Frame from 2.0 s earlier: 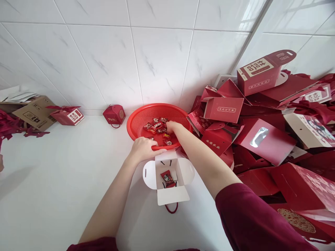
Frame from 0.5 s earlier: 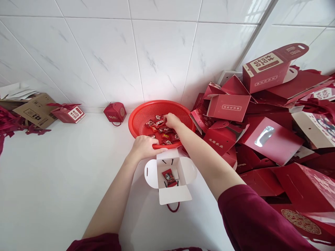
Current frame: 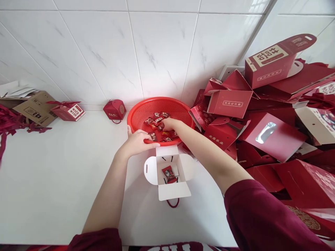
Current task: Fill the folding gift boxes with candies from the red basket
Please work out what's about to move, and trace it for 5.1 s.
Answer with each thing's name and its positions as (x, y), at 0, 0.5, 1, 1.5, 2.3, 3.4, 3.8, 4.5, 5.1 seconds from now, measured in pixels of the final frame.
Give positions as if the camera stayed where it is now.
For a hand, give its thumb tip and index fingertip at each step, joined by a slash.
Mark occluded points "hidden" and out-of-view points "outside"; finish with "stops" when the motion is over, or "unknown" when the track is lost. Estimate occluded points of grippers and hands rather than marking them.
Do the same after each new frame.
red gift box with white lining and cord handle: (170, 174) (170, 174) (170, 174) (170, 176) (172, 167) stops
left hand: (157, 143)/(152, 146) (156, 143)/(152, 146) (157, 143)/(152, 146) (160, 144)/(153, 146) (163, 142)/(167, 140) (163, 130)/(168, 127) (166, 130)/(165, 128) (152, 121)/(155, 118) (159, 121)/(158, 118)
right hand: (161, 130)/(163, 128) (164, 138)/(161, 136) (173, 147)/(164, 143) (179, 196)/(177, 181) (183, 179)/(182, 184) (176, 182)/(180, 180) (176, 183)/(180, 178) (176, 185)/(180, 184) (177, 184)/(179, 182)

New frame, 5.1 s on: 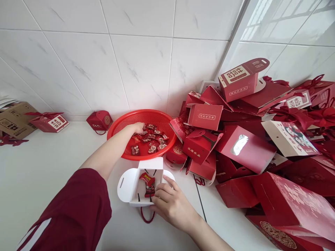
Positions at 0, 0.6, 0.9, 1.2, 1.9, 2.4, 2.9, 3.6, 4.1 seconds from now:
red gift box with white lining and cord handle: (147, 185) (147, 185) (148, 185) (149, 186) (149, 187) (151, 192) (156, 204) (154, 201) (154, 195)
red and white wrapped candy: hidden (142, 130) (140, 131) (139, 134) (146, 184) (152, 198) (152, 198) hidden hidden
left hand: (146, 133)/(145, 130) (144, 130)/(144, 131) (142, 131)/(142, 132) (142, 133)/(141, 134) (151, 177)/(158, 167) (117, 181)/(121, 180) (145, 212)/(142, 184) (144, 212)/(148, 197) (141, 205)/(144, 206)
right hand: (151, 205)/(154, 203) (151, 205)/(155, 203) (153, 204)/(155, 205) (159, 200)/(156, 205) (155, 206)/(155, 203) (183, 178)/(180, 167) (178, 182)/(175, 173) (172, 210)/(164, 187) (157, 211)/(156, 191)

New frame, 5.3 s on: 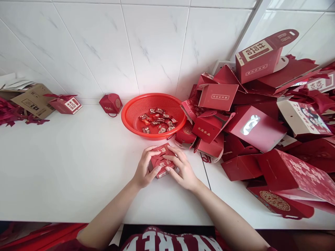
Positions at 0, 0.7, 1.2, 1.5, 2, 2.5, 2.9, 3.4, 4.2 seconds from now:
red gift box with white lining and cord handle: (163, 160) (164, 160) (162, 159) (162, 159) (164, 159) (157, 163) (105, 142) (97, 136) (97, 134)
left hand: (160, 166)/(160, 154) (164, 175)/(160, 151) (164, 170)/(161, 155) (165, 169)/(161, 156) (164, 171)/(167, 155) (158, 176)/(160, 160) (104, 147)/(102, 136) (95, 138)/(92, 128) (96, 140)/(96, 131)
right hand: (167, 168)/(164, 157) (171, 169)/(169, 158) (171, 164)/(166, 159) (171, 162)/(167, 159) (172, 158)/(170, 144) (166, 167)/(164, 150) (166, 170)/(162, 156) (167, 171)/(160, 159) (166, 172)/(159, 160)

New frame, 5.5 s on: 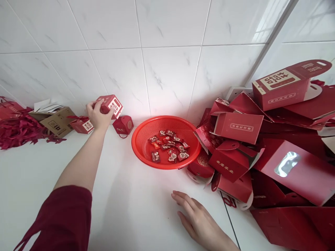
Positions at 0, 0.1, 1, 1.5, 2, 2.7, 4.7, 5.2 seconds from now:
red gift box with white lining and cord handle: (110, 107) (117, 111) (124, 115) (124, 115) (121, 114) (123, 114) (120, 117) (120, 117)
left hand: (113, 108)/(103, 101) (120, 111)/(112, 104) (126, 118)/(122, 108) stops
right hand: (184, 213)/(172, 196) (185, 212)/(173, 195) (185, 212)/(172, 195) (185, 212)/(172, 195) (186, 212)/(172, 195) (185, 212)/(173, 196) (235, 231)/(222, 217) outside

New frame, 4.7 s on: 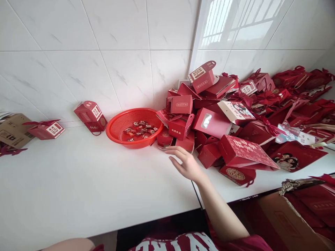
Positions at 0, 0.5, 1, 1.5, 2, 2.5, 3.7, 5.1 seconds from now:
dark red gift box with gold lettering: (180, 127) (180, 127) (180, 127) (178, 129) (161, 152) (146, 166) (146, 164) (152, 175)
red gift box with cream character label: (181, 105) (181, 105) (181, 105) (181, 105) (181, 105) (181, 105) (182, 115) (177, 116)
right hand: (172, 159)/(165, 154) (225, 165)/(224, 159) (193, 152)/(187, 146) (184, 117)/(186, 123) (162, 136)/(167, 146) (155, 159)/(155, 156) (181, 120)/(188, 104) (150, 161)/(147, 166)

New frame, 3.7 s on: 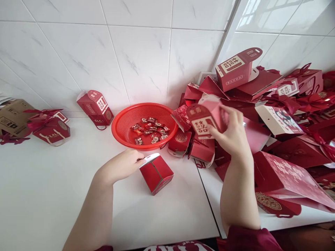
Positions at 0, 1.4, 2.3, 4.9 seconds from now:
dark red gift box with gold lettering: (157, 174) (162, 187) (155, 181) (163, 172)
red gift box with cream character label: (207, 119) (199, 118) stops
left hand: (149, 159)/(136, 165) (149, 174)/(145, 175) (146, 164)/(147, 169) (149, 174)/(151, 175)
right hand: (208, 126)/(221, 106) (162, 172)/(158, 177) (160, 180)/(157, 174) (167, 183)/(172, 186)

